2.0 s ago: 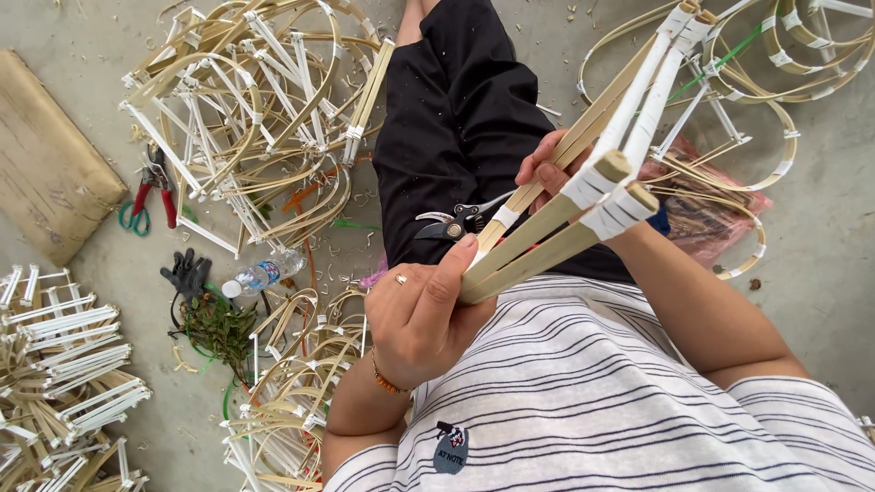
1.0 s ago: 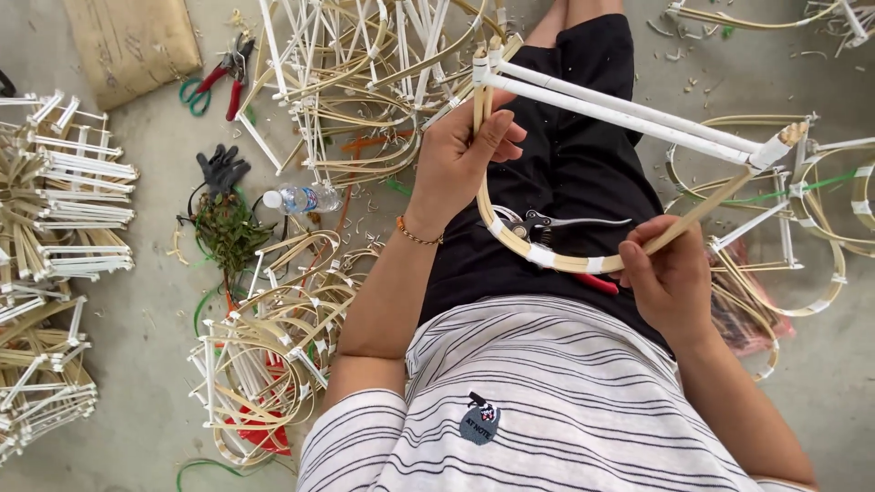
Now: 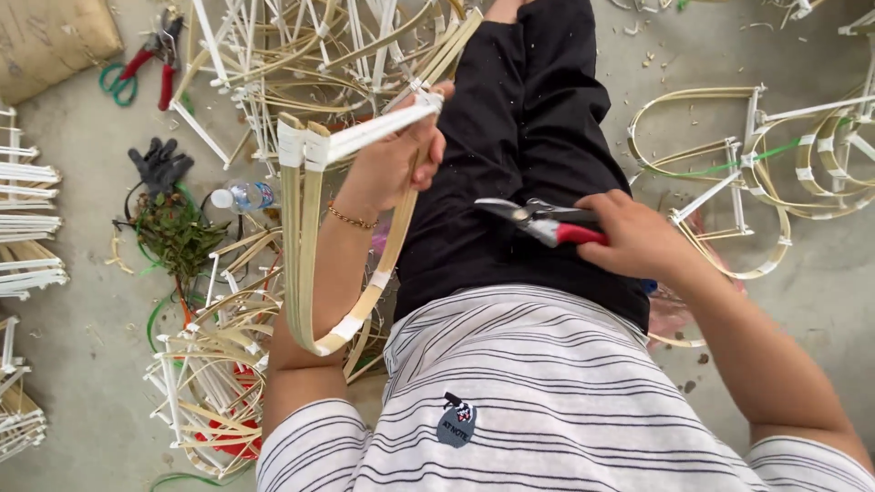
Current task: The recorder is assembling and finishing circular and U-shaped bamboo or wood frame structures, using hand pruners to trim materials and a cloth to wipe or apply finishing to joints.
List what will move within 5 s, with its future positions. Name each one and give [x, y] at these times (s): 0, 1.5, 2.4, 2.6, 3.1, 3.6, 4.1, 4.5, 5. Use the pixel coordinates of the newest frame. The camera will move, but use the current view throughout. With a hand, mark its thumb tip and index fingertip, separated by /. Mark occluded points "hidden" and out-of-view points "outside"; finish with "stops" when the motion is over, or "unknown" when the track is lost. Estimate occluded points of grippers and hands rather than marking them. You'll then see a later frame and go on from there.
U-shaped bamboo frame with white crossbars: [353, 205] [475, 311] [481, 295] [488, 249] [491, 298] [474, 287] [491, 296] stops
pruning shears with red and gray handles: [550, 223] [611, 221] [571, 222] [601, 195] [610, 146] [620, 214] [600, 245] [595, 243] [591, 210]
left hand: [429, 112]/[449, 90] [527, 194]/[545, 194] [515, 190]/[529, 189] [481, 138]/[496, 119] [538, 227]/[543, 207] [525, 183]/[518, 206] [530, 195]/[524, 214] [530, 198]/[522, 218] [530, 198]/[523, 222]
right hand: [581, 254]/[582, 207] [604, 295]/[589, 251] [571, 263]/[572, 241] [580, 242]/[579, 210] [567, 204]/[567, 148] [615, 284]/[610, 217] [597, 300]/[597, 218] [593, 296]/[591, 217] [586, 253]/[591, 236]

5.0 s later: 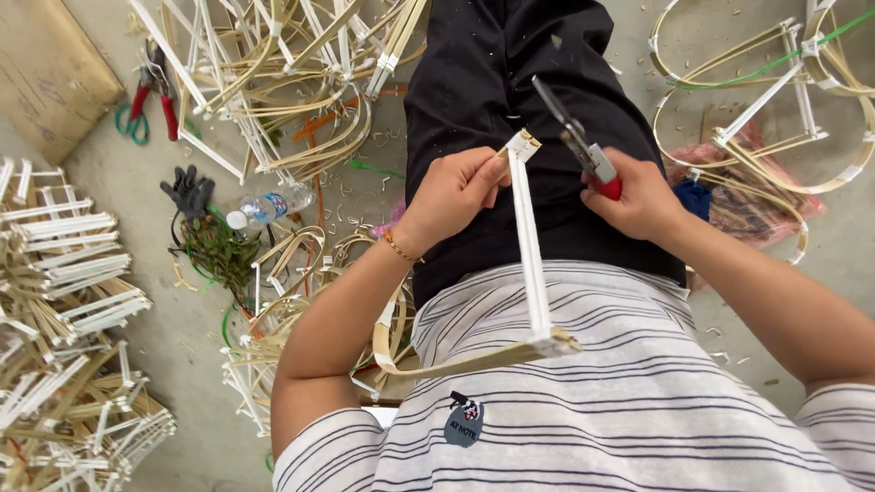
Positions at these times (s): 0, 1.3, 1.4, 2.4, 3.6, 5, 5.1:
U-shaped bamboo frame with white crossbars: [479, 273] [570, 72] [567, 75] [574, 69] [461, 130] hidden hidden
pruning shears with red and gray handles: [584, 148] [750, 200] stops
blue cloth: [693, 200] [686, 205] [712, 198] [639, 13] [539, 150] hidden hidden
left hand: [500, 156]/[501, 183] [486, 155]/[469, 136] [490, 157]/[477, 136] [528, 161]/[514, 141] [540, 14]/[514, 8] unknown
right hand: [587, 196]/[590, 176] [686, 213]/[700, 208] [712, 207]/[726, 188] [646, 57]/[643, 1] [566, 148]/[534, 142] [655, 178]/[665, 151] [632, 146]/[635, 125]

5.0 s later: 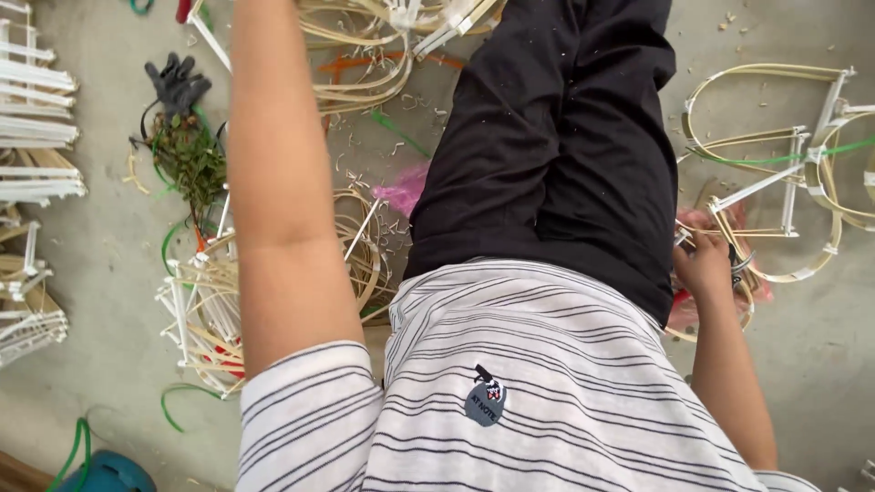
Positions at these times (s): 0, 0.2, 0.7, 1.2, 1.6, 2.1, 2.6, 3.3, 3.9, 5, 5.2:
U-shaped bamboo frame with white crossbars: hidden hidden hidden hidden outside outside [774, 181] [732, 157] [734, 159] [727, 148] [726, 151]
pink plastic bag: [403, 191] [403, 191] [403, 191] [403, 191] [403, 191] [403, 191] [403, 191] [447, 201] [393, 178] [389, 175] [384, 177]
right hand: [676, 245]/[693, 225] [677, 208]/[685, 191] [685, 178]/[694, 167] [734, 217]/[740, 220] [815, 212]/[852, 209] outside [775, 216]/[759, 223] [694, 192]/[688, 198] [691, 192]/[689, 199] [671, 197]/[670, 204] [671, 200]/[669, 206]

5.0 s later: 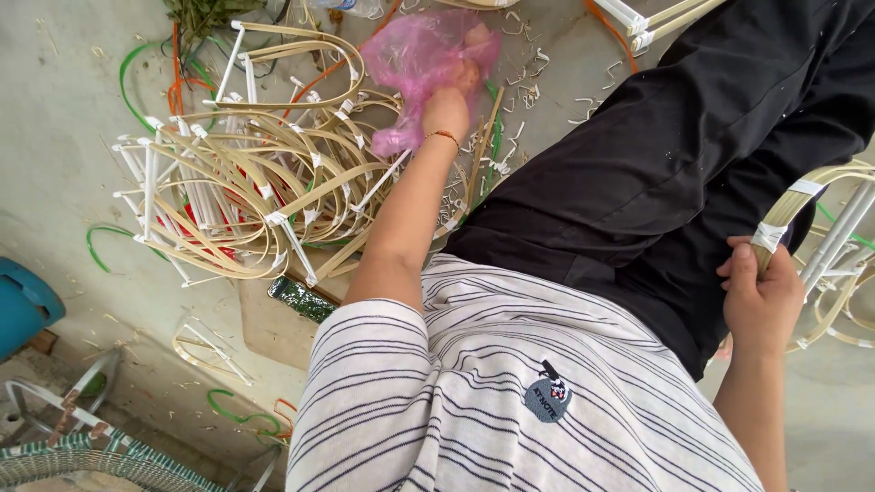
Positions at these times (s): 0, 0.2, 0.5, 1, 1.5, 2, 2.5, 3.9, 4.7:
U-shaped bamboo frame with white crossbars: [827, 225] [823, 228] [829, 226] [827, 227] [822, 226] [835, 231] [812, 236] [827, 227] outside
pink plastic bag: [431, 66] [431, 69] [433, 61] [424, 56] [423, 55] [429, 50] [477, 72] [464, 41] [408, 197]
left hand: [455, 99]/[450, 96] [461, 93]/[444, 103] [453, 94]/[454, 91] [427, 59]/[439, 69] [439, 74]/[436, 72] [436, 63]/[432, 58] [527, 209]/[532, 190] [462, 70]/[467, 66] [449, 170]/[454, 158]
right hand: [741, 244]/[731, 249] [739, 247]/[729, 250] [736, 249]/[728, 252] [734, 249]/[727, 252] [729, 247]/[723, 250] [726, 250]/[723, 250] [717, 246]/[715, 248] [731, 251]/[731, 253] [734, 306]/[753, 292]

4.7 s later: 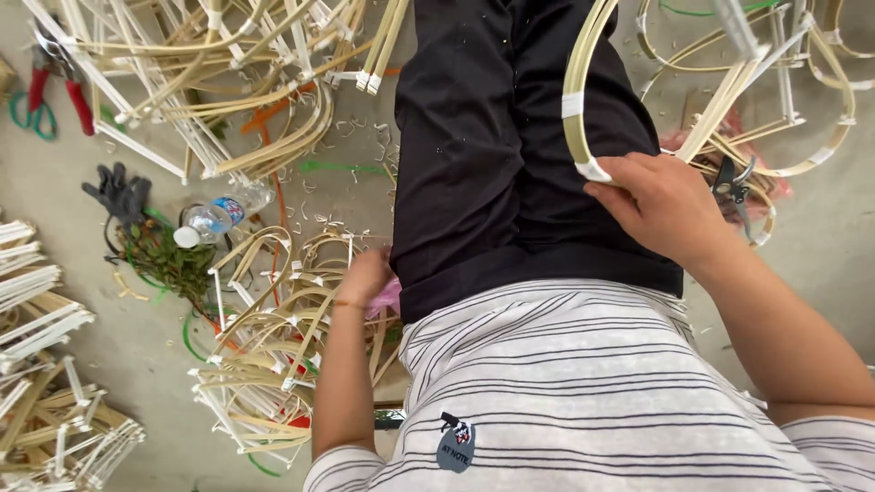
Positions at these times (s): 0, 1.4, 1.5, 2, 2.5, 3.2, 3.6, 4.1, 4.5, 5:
U-shaped bamboo frame with white crossbars: [649, 68] [534, 123] [524, 132] [533, 143] [683, 159] [561, 116] [523, 140] [513, 160] [394, 220] [461, 225]
left hand: [391, 254]/[391, 243] [437, 122]/[442, 80] [436, 121]/[447, 88] [445, 132]/[471, 118] [531, 204]/[508, 133] [450, 160]/[438, 126] [420, 77]/[388, 32] [396, 86]/[397, 40] [370, 71]/[393, 61] [523, 219]/[548, 188]
right hand: [589, 188]/[591, 165] [585, 264]/[584, 200] [576, 271]/[574, 214] [569, 285]/[570, 242] [639, 134]/[665, 100] [648, 140]/[630, 122] [587, 184]/[583, 163] [568, 228]/[569, 184] [664, 176]/[677, 150] [566, 222]/[561, 235]

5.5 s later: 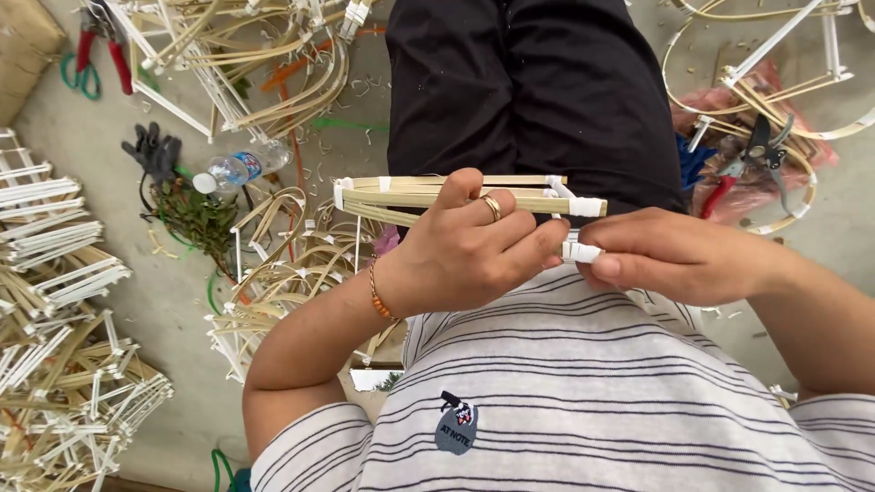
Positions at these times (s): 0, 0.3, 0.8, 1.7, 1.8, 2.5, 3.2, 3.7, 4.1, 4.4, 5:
U-shaped bamboo frame with white crossbars: [472, 205] [467, 212] [496, 172] [366, 160] [391, 168] [474, 285] [482, 267] [444, 119] [478, 187] [484, 218] [471, 304]
pruning shears with red and gray handles: [749, 161] [749, 161] [749, 161] [753, 166] [761, 170] [638, 163] [567, 159] [596, 77] [584, 26] [615, 63] [596, 190]
left hand: [562, 253]/[559, 223] [559, 264]/[548, 240] [528, 169]/[536, 136] [425, 39]/[457, 42] [451, 52]/[478, 67] [505, 130]/[532, 108] [510, 136]/[529, 124] [359, 18]/outside [412, 180]/[433, 122] [478, 93]/[493, 86] [500, 153]/[504, 172]
right hand: [602, 262]/[606, 281] [584, 267]/[594, 286] [722, 103]/[727, 82] [731, 196]/[779, 184] [739, 197]/[781, 183] [651, 231]/[630, 145] [586, 212]/[577, 151] [581, 156]/[580, 110] [561, 111]/[548, 50] [601, 159]/[587, 76] [618, 235]/[617, 199]

